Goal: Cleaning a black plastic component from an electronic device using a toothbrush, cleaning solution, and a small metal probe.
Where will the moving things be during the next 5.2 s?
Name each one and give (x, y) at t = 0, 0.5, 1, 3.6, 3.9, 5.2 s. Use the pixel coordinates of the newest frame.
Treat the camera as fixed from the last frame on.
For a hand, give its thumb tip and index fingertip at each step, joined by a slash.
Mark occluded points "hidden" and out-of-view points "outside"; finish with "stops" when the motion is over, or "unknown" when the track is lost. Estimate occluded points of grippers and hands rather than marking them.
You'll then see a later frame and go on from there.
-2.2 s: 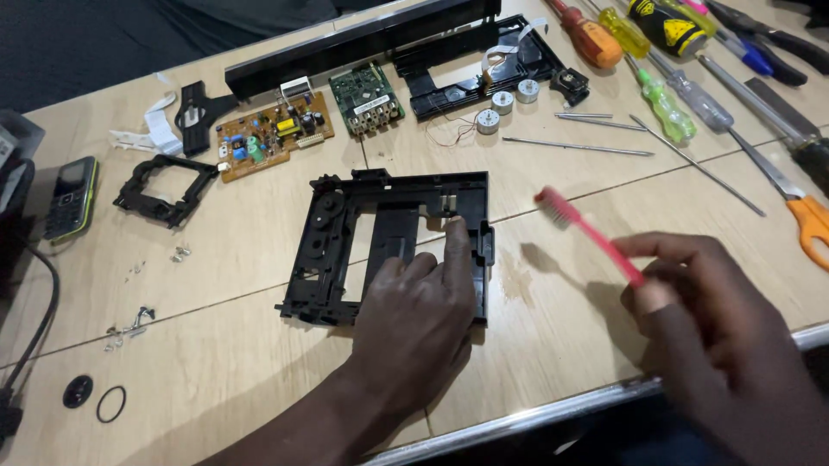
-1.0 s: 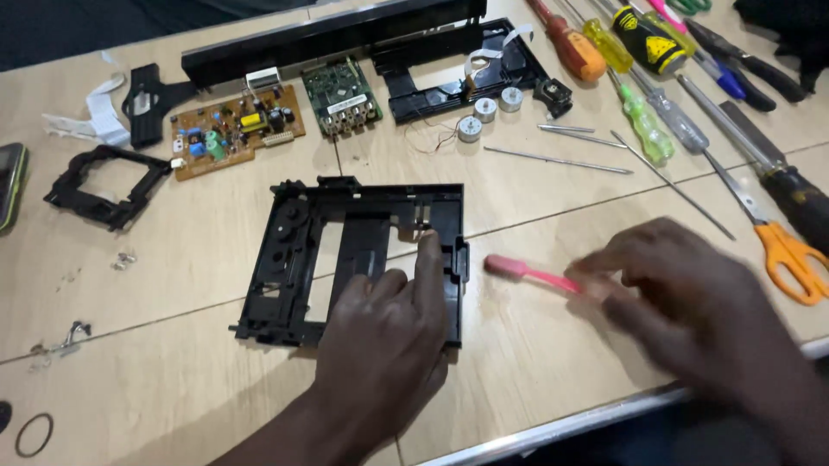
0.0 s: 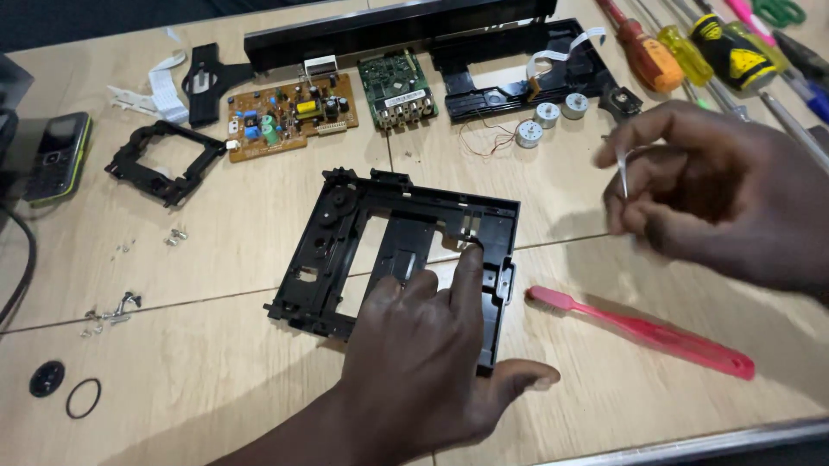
large black plastic drive chassis: (399, 269) (401, 264) (406, 262) (376, 261) (380, 261) (383, 255)
long metal needle probe: (624, 181) (623, 203) (621, 229) hidden hidden (600, 252)
left hand: (558, 376)/(468, 248) (537, 346)/(469, 240) (507, 321)/(477, 240) (502, 332)/(461, 260) (502, 330)/(460, 271) (509, 326)/(464, 246)
right hand: (619, 222)/(609, 194) (565, 249)/(561, 241) (567, 265)/(564, 256) unknown

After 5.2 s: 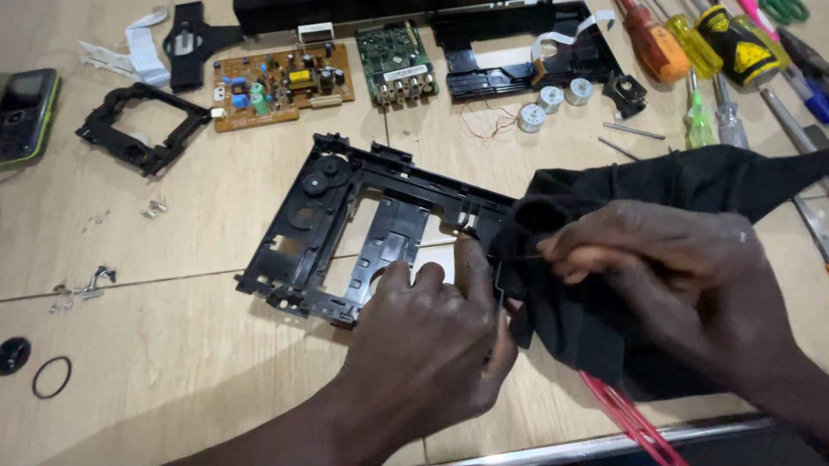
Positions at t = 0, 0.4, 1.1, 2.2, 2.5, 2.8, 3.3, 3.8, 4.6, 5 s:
long metal needle probe: (615, 249) (607, 202) (611, 203) (617, 221) (633, 207) (603, 212) (616, 233) (604, 241) (613, 248) (620, 229)
black cloth: (622, 298) (632, 310) (624, 305) (626, 300) (625, 304) (617, 301) (596, 307) stops
right hand: (584, 261)/(554, 279) (560, 245)/(545, 261) (567, 222)/(557, 257) (576, 245)/(557, 263) (579, 226)/(568, 260) (559, 229)/(548, 266) (558, 255)/(550, 278) (551, 270)/(536, 253) (560, 270)/(535, 257) (558, 245)/(550, 255)

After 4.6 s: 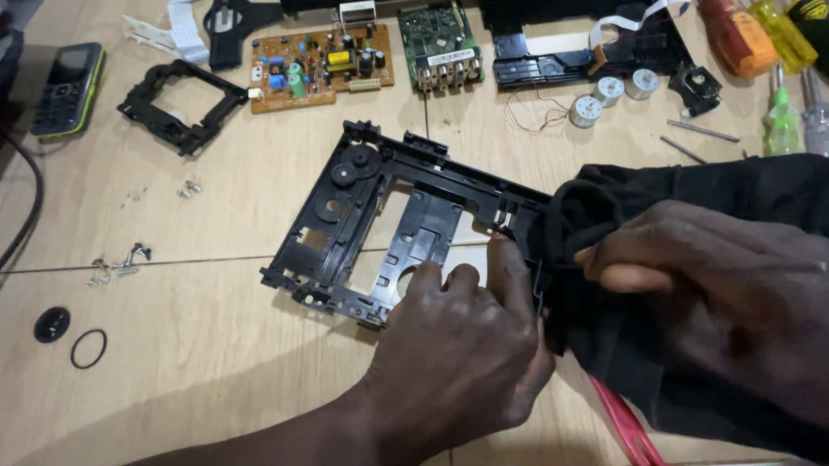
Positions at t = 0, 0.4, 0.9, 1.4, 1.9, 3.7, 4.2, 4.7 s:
large black plastic drive chassis: (417, 237) (417, 237) (420, 235) (420, 239) (418, 240) (408, 235) (403, 228) (394, 237)
long metal needle probe: (686, 267) (701, 247) (691, 276) (693, 291) (728, 264) hidden hidden hidden
black cloth: (648, 330) (657, 329) (680, 338) (696, 355) (719, 352) hidden hidden hidden
left hand: (551, 336)/(506, 235) (553, 328)/(510, 236) (552, 326)/(516, 233) (549, 325)/(513, 233) (551, 324)/(512, 230) (543, 324)/(494, 252) (537, 324)/(480, 254) (497, 336)/(473, 270)
right hand: (619, 286)/(589, 268) (622, 260)/(609, 269) (622, 277)/(596, 264) (629, 290)/(603, 284) (713, 266)/(632, 252) unknown

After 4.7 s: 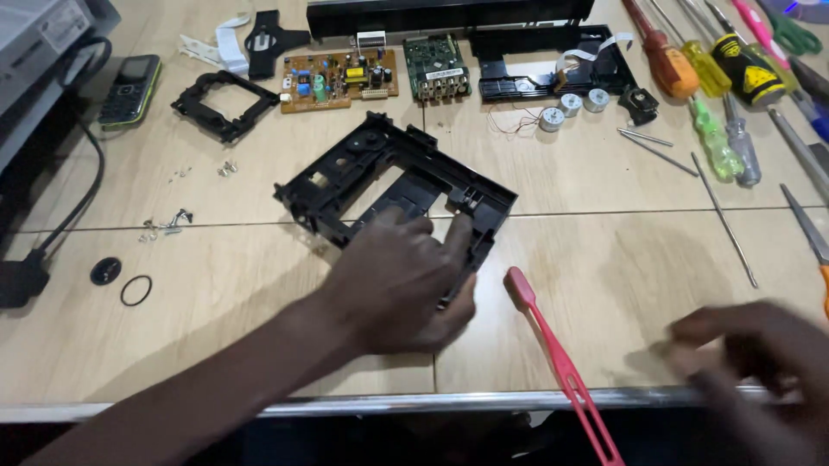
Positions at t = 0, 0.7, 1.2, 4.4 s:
pink toothbrush: (561, 362) (593, 306) (591, 272) (596, 269)
large black plastic drive chassis: (395, 203) (328, 225) (319, 223) (318, 208)
long metal needle probe: hidden (571, 252) (572, 220) hidden
left hand: (474, 281)/(457, 233) (323, 329)/(334, 291) (295, 317)/(308, 275) (310, 306)/(317, 265)

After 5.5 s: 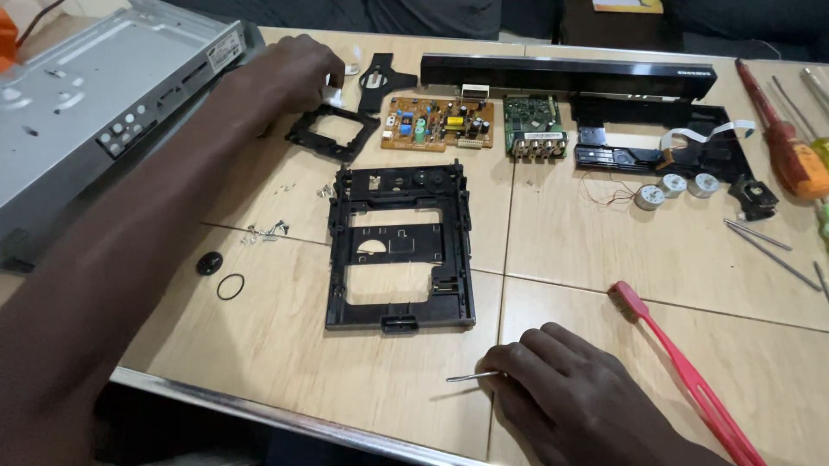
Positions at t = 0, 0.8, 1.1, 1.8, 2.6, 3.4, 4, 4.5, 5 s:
large black plastic drive chassis: (402, 246) (402, 246) (402, 246) (401, 250) (403, 257) (407, 247) (370, 99) (356, 45) (356, 58)
long metal needle probe: (479, 375) (478, 375) (476, 376) (476, 374) (481, 373) (478, 374) (474, 392) (466, 388) (464, 387)
black T-shaped disc clamp bracket: (378, 80) (379, 80) (363, 91) (337, 119) (333, 139) (320, 141) stops
small black plastic frame: (333, 132) (334, 148) (330, 153) (310, 176) (290, 200) (284, 203) stops
white ribbon cable: (333, 92) (280, 120) stops
left hand: (318, 91)/(339, 85) (377, 83)/(388, 53) (363, 92)/(371, 69) (320, 124)/(355, 99) (335, 148)/(358, 129) (379, 207)/(363, 184) unknown
right hand: (489, 379)/(486, 374) (485, 381)/(485, 376) (483, 379)/(483, 374) (485, 379)/(487, 372) (486, 382)/(489, 374) (485, 381)/(488, 376) (482, 389)/(485, 391) (478, 381)/(482, 382) (475, 379)/(479, 381)

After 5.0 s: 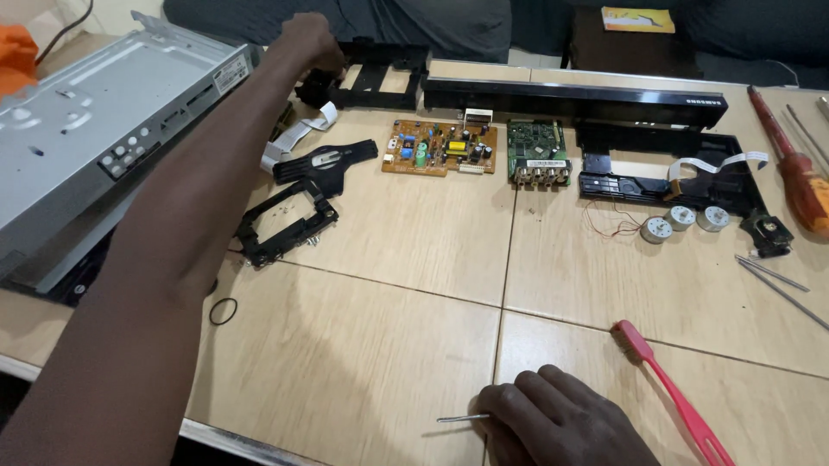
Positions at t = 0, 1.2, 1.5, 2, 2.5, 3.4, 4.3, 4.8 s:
long metal needle probe: (466, 418) (482, 421) (484, 422) (505, 463) (720, 374) (697, 374) (742, 416) (769, 417)
black T-shaped disc clamp bracket: (326, 162) (337, 162) (330, 105) (526, 223) (616, 332) (593, 366) (592, 408) (587, 368)
left hand: (346, 68)/(318, 29) (348, 196)/(331, 153) (359, 145)/(344, 98) (430, 140)/(537, 153) (521, 215)/(617, 279) (588, 378)/(594, 380) (576, 386)/(578, 382) (549, 327)/(550, 277)
right hand: (478, 411)/(482, 412) (495, 437)/(497, 431) (500, 438)/(498, 435) (548, 450)/(537, 434) (717, 409)/(674, 375) (660, 381)/(648, 368) (670, 431)/(641, 406) (681, 423)/(660, 393)

